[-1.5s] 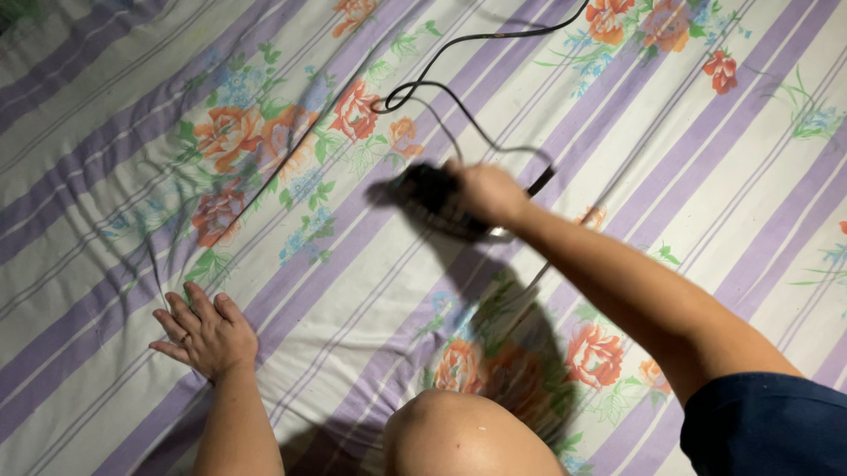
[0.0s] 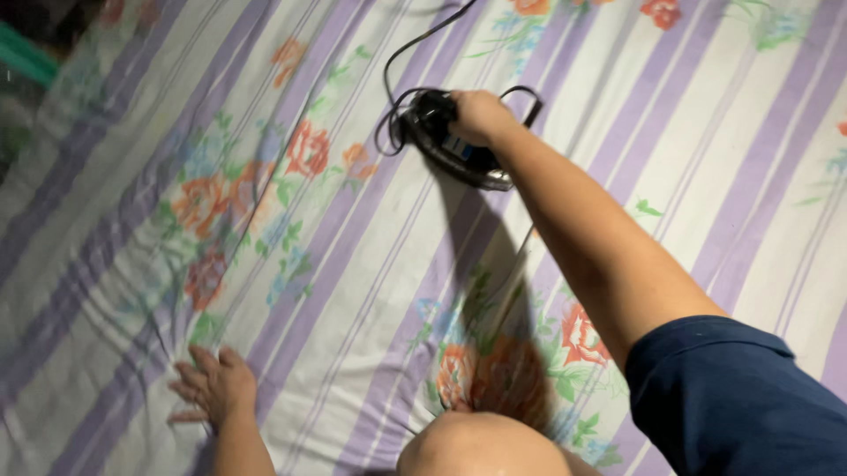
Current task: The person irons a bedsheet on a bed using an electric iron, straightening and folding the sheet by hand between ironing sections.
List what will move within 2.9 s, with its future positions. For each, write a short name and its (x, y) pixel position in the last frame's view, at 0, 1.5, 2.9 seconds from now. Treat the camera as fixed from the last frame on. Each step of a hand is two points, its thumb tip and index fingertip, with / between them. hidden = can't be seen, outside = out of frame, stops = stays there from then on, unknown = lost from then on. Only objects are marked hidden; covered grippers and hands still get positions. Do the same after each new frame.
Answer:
black corded electric iron: (457, 143) (539, 59) (538, 9)
left hand: (230, 350)/(196, 346) (407, 210)/(385, 183) (348, 121)/(307, 125)
right hand: (457, 129)/(452, 108) (547, 49)/(553, 29) outside

